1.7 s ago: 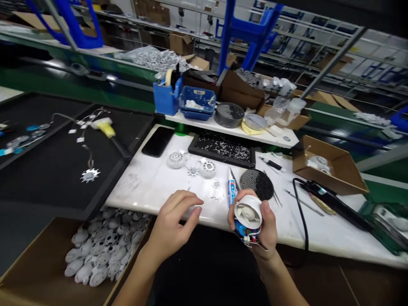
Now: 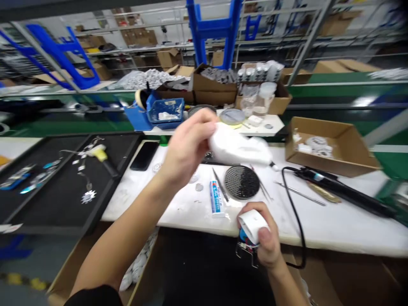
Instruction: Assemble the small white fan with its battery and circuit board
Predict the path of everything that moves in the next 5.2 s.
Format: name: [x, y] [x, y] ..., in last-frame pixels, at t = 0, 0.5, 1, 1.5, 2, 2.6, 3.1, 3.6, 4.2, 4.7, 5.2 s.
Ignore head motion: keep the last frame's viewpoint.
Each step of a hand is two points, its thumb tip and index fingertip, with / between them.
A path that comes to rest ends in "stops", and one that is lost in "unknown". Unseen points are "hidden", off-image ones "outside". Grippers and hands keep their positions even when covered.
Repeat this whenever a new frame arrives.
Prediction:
white cylindrical fan housing: [253, 226] [251, 225] [251, 226] [250, 226] [252, 226] [251, 227] [249, 227] [250, 223] [251, 218] [229, 208] [225, 209]
blue battery with circuit board: [247, 246] [248, 245] [248, 246] [247, 245] [248, 247] [247, 246] [245, 247] [246, 243] [246, 238] [235, 233] [231, 233]
white wiping cloth: [237, 146] [169, 192] [166, 205] [152, 197] [150, 192] [172, 194] [191, 220] [173, 188] [263, 162] stops
left hand: [216, 122]/[215, 135] [158, 202]/[162, 197] [160, 217]/[170, 210] [137, 195]/[140, 193] [145, 213]/[151, 198] [168, 218]/[175, 198] [179, 236]/[191, 231] [169, 188]/[174, 183] [233, 189]/[244, 182] [226, 217]/[230, 206] [223, 216]/[226, 218]

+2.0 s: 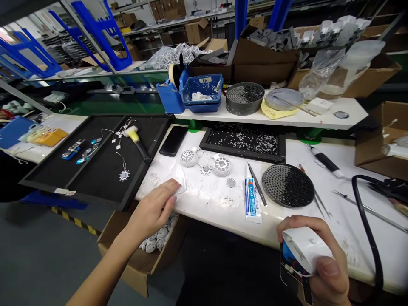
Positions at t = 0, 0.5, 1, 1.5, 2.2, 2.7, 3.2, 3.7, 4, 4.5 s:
white cylindrical fan housing: [307, 248] [305, 248] [305, 249] [307, 245] [309, 239] [282, 222] [273, 220] [254, 224] [243, 222] [185, 182]
blue battery with circuit board: [294, 267] [291, 266] [290, 266] [293, 264] [296, 260] [281, 251] [273, 248] [270, 241] [260, 239] [240, 224]
white wiping cloth: [178, 178] [199, 184] [219, 215] [205, 180] [320, 163] stops
left hand: [174, 201]/[180, 186] [197, 210]/[204, 190] [209, 233]/[222, 232] [204, 182]/[209, 177] [288, 197]/[304, 191] [283, 236]/[287, 222] [274, 230]/[278, 234] [240, 222]/[251, 203] [229, 217]/[242, 201] [186, 185]/[179, 167]

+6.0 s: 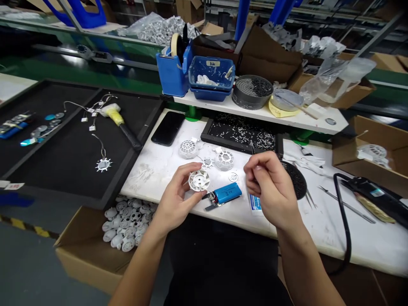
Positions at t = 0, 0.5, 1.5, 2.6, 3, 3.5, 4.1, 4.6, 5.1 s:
white cylindrical fan housing: [199, 181] [200, 181] [202, 183] [202, 183] [203, 183] [202, 182] [196, 181] [211, 185] [216, 182]
black tweezers: [253, 157] [241, 168] [239, 184] [232, 185] [230, 192] [249, 195] [328, 169] [305, 181] [305, 181]
left hand: [206, 190]/[202, 169] [207, 189]/[202, 166] [205, 191]/[204, 168] [206, 192]/[204, 170] [207, 191]/[206, 170] [207, 191]/[204, 169] [207, 190]/[194, 166] [216, 192]/[213, 173] [214, 196]/[207, 180]
right hand: [253, 164]/[249, 164] [245, 171]/[227, 159] [216, 185]/[214, 185] [212, 186]/[209, 187] [209, 190]/[206, 192] [223, 190]/[217, 190] [325, 176]/[323, 160] [280, 180]/[281, 160] [229, 180]/[221, 168]

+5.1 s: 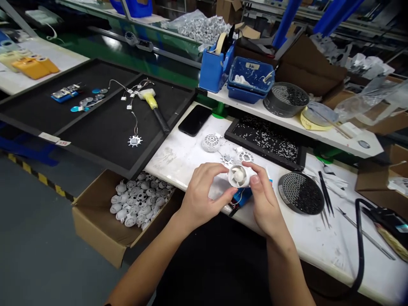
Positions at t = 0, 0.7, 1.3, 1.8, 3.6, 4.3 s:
white cylindrical fan housing: [238, 176] [241, 181] [243, 181] [244, 179] hidden [268, 173]
blue battery with circuit board: [240, 197] [240, 197] [240, 197] [233, 202] hidden [261, 195]
left hand: [234, 189]/[232, 172] [238, 179]/[239, 177] [234, 185]/[233, 182] [237, 209]/[234, 183] [224, 193]/[219, 168] [251, 200]/[249, 177]
right hand: [252, 177]/[244, 165] [249, 182]/[241, 168] [254, 181]/[244, 168] [241, 182]/[247, 164] unknown

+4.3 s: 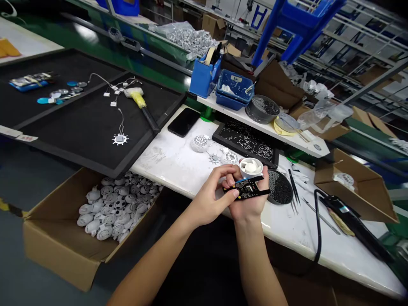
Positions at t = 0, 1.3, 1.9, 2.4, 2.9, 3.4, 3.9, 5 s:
white cylindrical fan housing: [251, 168] [253, 175] [254, 176] [252, 175] [252, 175] [252, 176] [255, 180] [257, 175]
blue battery with circuit board: [245, 188] [249, 192] [250, 192] [249, 192] [249, 192] [249, 193] [250, 197] [244, 202]
left hand: [237, 192]/[235, 172] [240, 196]/[233, 163] [241, 195]/[234, 168] [241, 196]/[232, 164] [240, 195]/[233, 165] [240, 196]/[233, 166] [239, 201]/[235, 167] [241, 213]/[239, 193]
right hand: [266, 166]/[244, 165] [263, 173]/[250, 174] [263, 172]/[250, 176] [262, 173]/[250, 175] [262, 174]/[250, 172] [261, 174]/[251, 169] [263, 177]/[253, 171] [270, 184]/[257, 166]

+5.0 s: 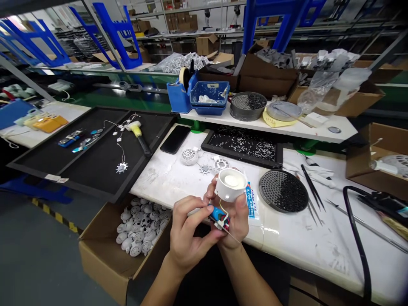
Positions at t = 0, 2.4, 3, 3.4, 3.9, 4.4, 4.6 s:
white cylindrical fan housing: [231, 184] hidden [251, 195] [214, 205] [206, 195] [207, 190] [207, 190]
blue battery with circuit board: [219, 218] hidden [193, 235] [160, 219] [184, 209] [181, 208] [179, 209]

